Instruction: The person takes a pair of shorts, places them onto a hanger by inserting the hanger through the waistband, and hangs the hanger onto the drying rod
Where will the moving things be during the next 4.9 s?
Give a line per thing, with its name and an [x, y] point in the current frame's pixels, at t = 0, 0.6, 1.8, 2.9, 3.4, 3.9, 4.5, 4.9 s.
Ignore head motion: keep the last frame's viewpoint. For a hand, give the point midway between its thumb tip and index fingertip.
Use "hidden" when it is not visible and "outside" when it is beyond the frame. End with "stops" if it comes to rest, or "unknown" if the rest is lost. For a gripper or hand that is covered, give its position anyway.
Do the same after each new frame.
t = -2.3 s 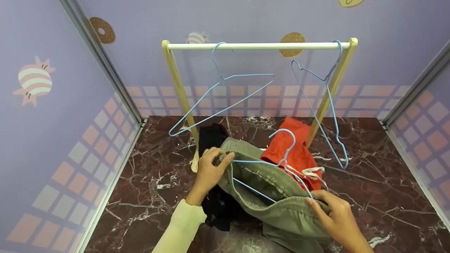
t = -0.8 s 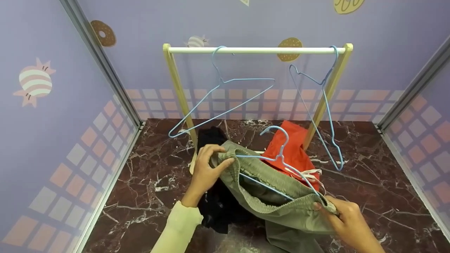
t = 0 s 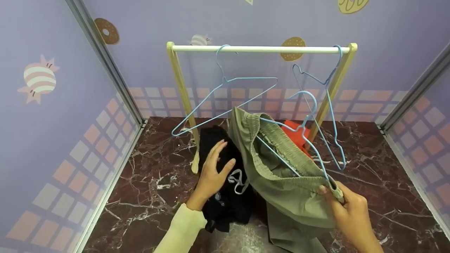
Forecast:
olive green shorts: [285, 184] [283, 176] [274, 163] [265, 152] [262, 152] [260, 154] stops
blue wire hanger: [299, 137] [298, 126] [284, 103] [274, 88] [267, 88] [265, 91] [266, 94] [265, 95]
black shorts with white drawstring: [228, 183] [228, 183] [228, 183] [228, 183] [228, 183] [211, 183] [212, 186] [213, 192]
left hand: [228, 149] [236, 174] [238, 196] [228, 188] [223, 205] [220, 200] [221, 180] [221, 174]
right hand: [319, 187] [314, 177] [295, 146] [284, 128] [277, 126] [274, 129] [276, 131] [280, 132]

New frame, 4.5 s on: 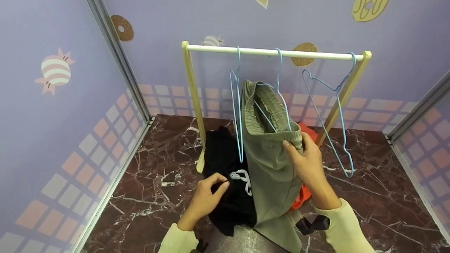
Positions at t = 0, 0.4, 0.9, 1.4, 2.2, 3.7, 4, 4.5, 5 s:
black shorts with white drawstring: [229, 183] [232, 187] [235, 191] [233, 184] [233, 183] [256, 196] stops
left hand: [227, 180] [228, 174] [234, 173] [248, 181] [258, 190] [243, 182] [236, 178] [229, 179] [228, 178]
right hand: [285, 135] [289, 135] [269, 165] [253, 181] [257, 180] [291, 164] [292, 165] [291, 164] [297, 161]

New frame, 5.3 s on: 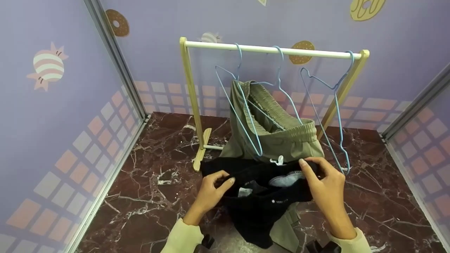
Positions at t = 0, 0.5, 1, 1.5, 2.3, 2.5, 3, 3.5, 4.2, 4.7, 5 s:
left hand: [231, 177] [223, 173] [226, 173] [228, 174] [227, 173] [228, 173] [227, 173] [225, 174] stops
right hand: [300, 158] [296, 170] [286, 169] [277, 166] [265, 156] [264, 151] [258, 144] [254, 140] [252, 135] stops

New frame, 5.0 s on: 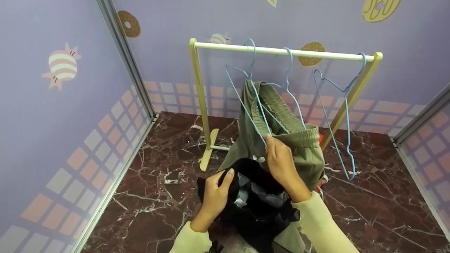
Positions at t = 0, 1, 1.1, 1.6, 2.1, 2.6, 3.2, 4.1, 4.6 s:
blue wire hanger: [250, 89] [258, 88] [258, 88] [266, 91] [270, 94] [277, 100] [282, 108] [281, 120] [283, 132]
left hand: [230, 175] [227, 173] [227, 173] [230, 166] [228, 170] [226, 169] [226, 168] [224, 163] [221, 160]
right hand: [262, 135] [274, 140] [275, 141] [285, 148] [296, 154] [307, 159] [317, 167] [324, 174] [333, 178]

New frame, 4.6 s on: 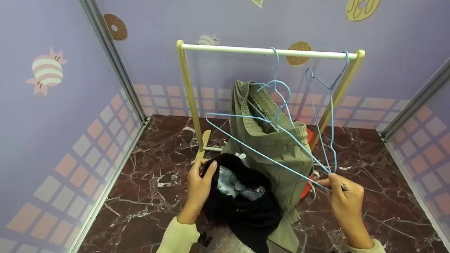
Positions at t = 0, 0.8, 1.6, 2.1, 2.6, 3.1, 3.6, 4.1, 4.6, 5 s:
blue wire hanger: [272, 131] [274, 150] [283, 159] [281, 165] [275, 170] [267, 172] [255, 174] [250, 175] [247, 175] [244, 175]
left hand: [212, 160] [207, 157] [203, 158] [202, 156] [205, 157] [208, 158] [214, 158] [221, 161] [228, 165] [228, 166]
right hand: [322, 174] [336, 179] [350, 183] [350, 184] [347, 188] [341, 191] [327, 193] [325, 194] [319, 193] [317, 195]

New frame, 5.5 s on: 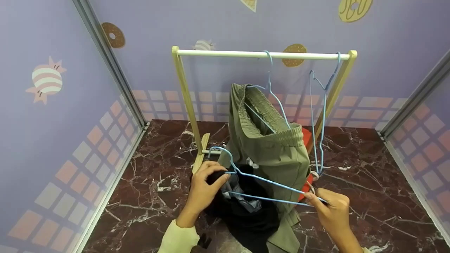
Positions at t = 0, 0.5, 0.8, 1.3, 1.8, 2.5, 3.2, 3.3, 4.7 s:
right hand: [309, 197] [306, 197] [302, 198] [300, 200] [292, 201] [269, 204] [260, 207] [262, 209] [268, 208]

